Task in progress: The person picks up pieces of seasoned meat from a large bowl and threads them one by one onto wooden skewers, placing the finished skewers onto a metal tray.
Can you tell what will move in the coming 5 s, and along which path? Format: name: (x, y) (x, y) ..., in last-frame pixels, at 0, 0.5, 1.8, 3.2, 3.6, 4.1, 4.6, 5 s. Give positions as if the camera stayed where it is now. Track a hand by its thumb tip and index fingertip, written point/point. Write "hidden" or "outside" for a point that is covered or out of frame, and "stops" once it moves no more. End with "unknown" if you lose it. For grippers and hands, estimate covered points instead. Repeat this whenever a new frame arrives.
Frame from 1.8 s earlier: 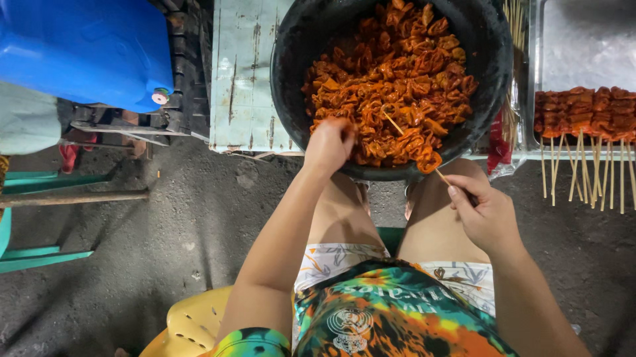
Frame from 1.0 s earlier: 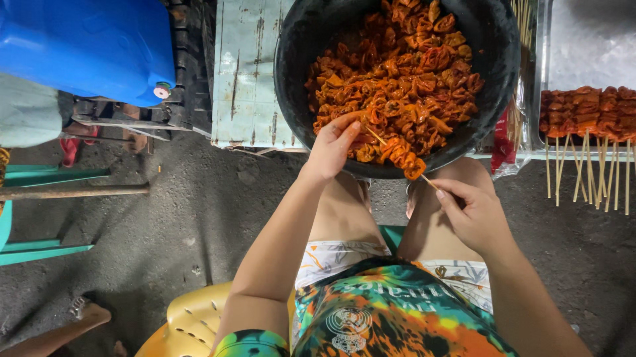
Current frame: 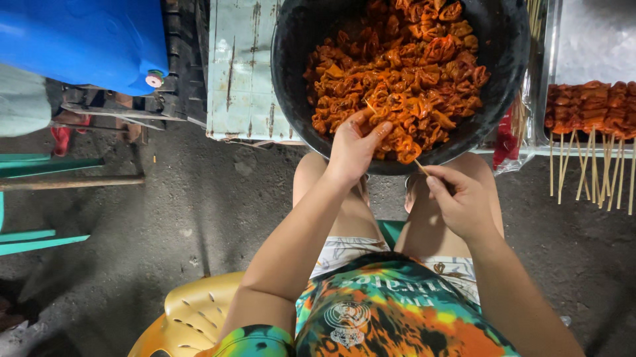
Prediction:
wooden skewer with orange meat: (402, 144) (399, 145) (396, 140) (431, 144) (409, 155) (408, 156) (410, 149) (408, 148)
orange seasoned meat piece: (376, 118) (369, 117) (380, 119) (422, 119) (394, 139) (393, 140) (398, 136) (398, 132)
orange seasoned meat piece: hidden hidden hidden (350, 120) (365, 117) (370, 121) (379, 116) (385, 116)
left hand: (388, 124)/(391, 113) (380, 117)/(379, 104) (395, 128)/(395, 113) (359, 123)/(356, 119) (363, 115)/(368, 113) (373, 124)/(375, 118) (372, 128)/(363, 96) (394, 131)/(397, 118)
right hand: (429, 181)/(423, 171) (426, 182)/(421, 171) (421, 178)/(415, 169) (449, 181)/(446, 173) (441, 190)/(438, 183) (439, 189)/(437, 182) (437, 185)/(433, 178) (434, 183)/(430, 176)

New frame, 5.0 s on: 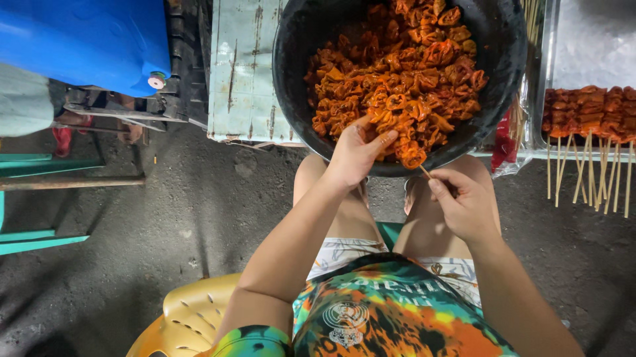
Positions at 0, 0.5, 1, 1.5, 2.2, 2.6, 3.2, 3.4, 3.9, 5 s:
wooden skewer with orange meat: (407, 150) (431, 133) (569, 136) outside outside stops
wooden skewer with orange meat: hidden hidden hidden hidden hidden outside outside (600, 53) (511, 90) (447, 118)
orange seasoned meat piece: (397, 134) (425, 115) hidden hidden hidden hidden hidden hidden hidden hidden
orange seasoned meat piece: (385, 118) (420, 99) (577, 93) outside hidden hidden hidden hidden hidden hidden
left hand: (394, 132)/(397, 120) (359, 135)/(345, 111) (363, 136)/(341, 105) (359, 135)/(341, 103) (359, 143)/(342, 111) (358, 135)/(346, 107) (337, 62)/(337, 47) (363, 32)/(353, 27) (408, 75)/(406, 78) (350, 127)/(352, 105)
right hand: (432, 184)/(428, 177) (446, 172)/(434, 172) (570, 177)/(563, 173) outside (513, 40)/(510, 43) (520, 19)/(520, 19) (581, 48)/(563, 51) (572, 111)/(555, 107) (504, 142)/(489, 136) (451, 164)/(438, 158)

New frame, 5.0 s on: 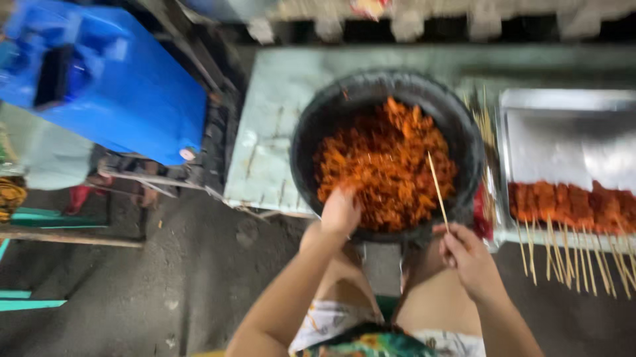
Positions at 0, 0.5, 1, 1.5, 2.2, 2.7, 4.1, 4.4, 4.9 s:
wooden skewer with orange meat: (439, 195) (418, 199) (412, 205) (435, 201) (448, 190) (416, 196) (408, 206) stops
orange seasoned meat piece: hidden hidden hidden hidden (390, 182) (366, 164) (366, 171) (368, 172) (375, 180)
left hand: (358, 199)/(360, 182) (361, 199)/(357, 192) (362, 203)/(358, 194) (361, 204)/(357, 192) (401, 188)/(392, 177) (358, 166)/(365, 162) (367, 171)/(370, 168) (368, 174)/(365, 168) (374, 180)/(374, 173)
right hand: (446, 234)/(435, 228) (432, 240)/(420, 235) (429, 245)/(417, 241) (445, 243)/(435, 234) (460, 235)/(453, 221) (450, 244)/(441, 222) (444, 245)/(433, 221) (442, 246)/(428, 220) (437, 243)/(426, 218)

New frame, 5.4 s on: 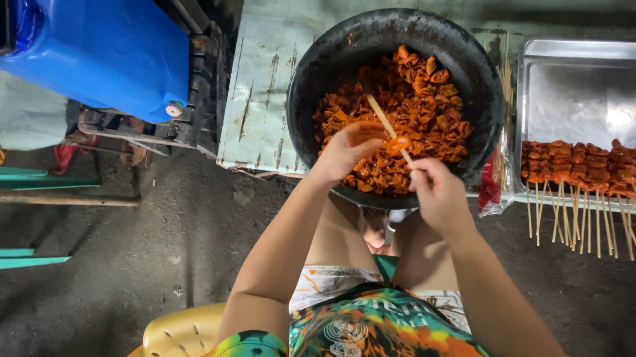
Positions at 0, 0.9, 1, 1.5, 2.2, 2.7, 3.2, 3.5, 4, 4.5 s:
wooden skewer with orange meat: (394, 137) (432, 154) (431, 157) (430, 162) (404, 170) (409, 171) (410, 171) (409, 171) (409, 166) (413, 162)
orange seasoned meat piece: (397, 146) (436, 164) (435, 167) (434, 170) (411, 179) (414, 177) (415, 178) (414, 178) (414, 173) (415, 167)
orange seasoned meat piece: hidden (343, 149) (344, 150) (351, 147) (364, 132) (366, 136) (360, 127) (367, 130) (368, 128) (378, 130)
left hand: (380, 143)/(381, 132) (359, 159)/(354, 150) (356, 160)/(351, 148) (358, 154)/(359, 149) (369, 140)/(375, 127) (372, 136)/(374, 135) (361, 122)/(362, 122) (367, 124)/(367, 123) (370, 127)/(373, 121) (382, 140)/(379, 122)
right hand: (414, 173)/(410, 165) (450, 196)/(446, 188) (450, 198)/(446, 190) (450, 202)/(444, 195) (435, 206)/(428, 192) (436, 203)/(429, 191) (438, 204)/(431, 192) (437, 204)/(430, 192) (436, 199)/(431, 183) (436, 193)/(431, 177)

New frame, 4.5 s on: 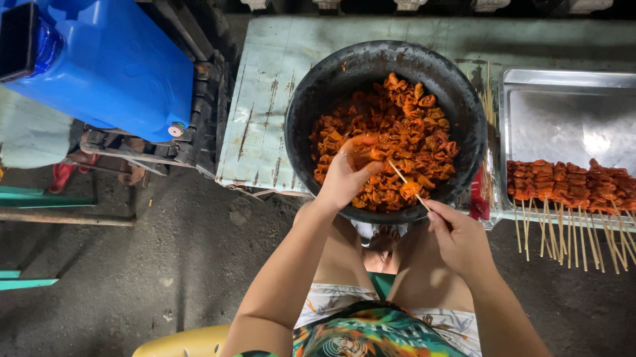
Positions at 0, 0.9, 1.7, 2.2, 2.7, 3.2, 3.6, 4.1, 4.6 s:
wooden skewer with orange meat: (408, 184) (409, 185) (397, 166) (409, 165) (439, 160) (445, 161) (446, 166) (432, 175) (427, 175)
orange seasoned meat piece: (410, 189) (412, 191) (404, 178) (413, 175) (447, 172) (451, 173) (451, 179) (438, 186) (433, 186)
orange seasoned meat piece: (375, 154) (377, 151) (398, 163) (408, 165) (442, 162) (446, 163) (447, 169) (433, 176) (428, 176)
left hand: (379, 163)/(376, 146) (373, 148)/(375, 143) (396, 165)/(401, 154) (386, 164)/(386, 144) (382, 135)/(372, 140) (404, 145)/(400, 139) (402, 187)/(411, 156) (366, 193)/(374, 174) (353, 180)/(352, 176)
right hand: (430, 215)/(426, 199) (434, 213)/(429, 200) (418, 202)/(413, 192) (430, 203)/(425, 197) (459, 200)/(452, 194) (464, 200)/(456, 194) (463, 208)/(457, 202) (453, 214)/(448, 208) (449, 215)/(445, 209)

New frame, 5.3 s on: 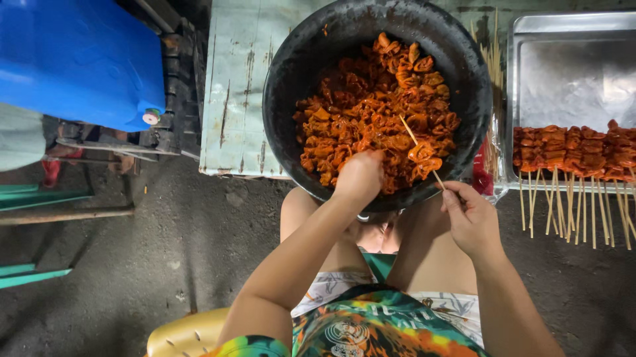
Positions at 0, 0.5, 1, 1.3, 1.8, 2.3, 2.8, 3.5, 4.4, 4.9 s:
wooden skewer with orange meat: (421, 152) (406, 169) (403, 171) (404, 164) (404, 163) (402, 163) (401, 158) (405, 145) (406, 163) (401, 172)
orange seasoned meat piece: (427, 164) (414, 177) (411, 179) (410, 171) (410, 170) (409, 171) (409, 167) (412, 157) (416, 175) (409, 180)
orange seasoned meat piece: (421, 153) (404, 168) (401, 170) (400, 162) (399, 158) (398, 161) hidden hidden hidden hidden
orange seasoned meat piece: (374, 156) (356, 137) (358, 138) (362, 134) (368, 133) (366, 129) (388, 144) (398, 136) (397, 154) (391, 162)
left hand: (382, 164)/(379, 160) (355, 134)/(362, 131) (363, 141)/(369, 136) (369, 135)/(374, 127) (360, 134)/(363, 129) (362, 128)/(368, 120) (380, 148)/(385, 136) (367, 140)/(369, 134) (348, 133)/(353, 127) (350, 131)/(347, 116)
right hand: (446, 195)/(440, 186) (439, 203)/(435, 195) (435, 205)/(435, 195) (435, 196)/(433, 187) (430, 196)/(423, 187) (430, 198)/(424, 189) (428, 194)/(421, 186) (428, 182)/(422, 175) (436, 200)/(430, 192) (432, 204)/(426, 197)

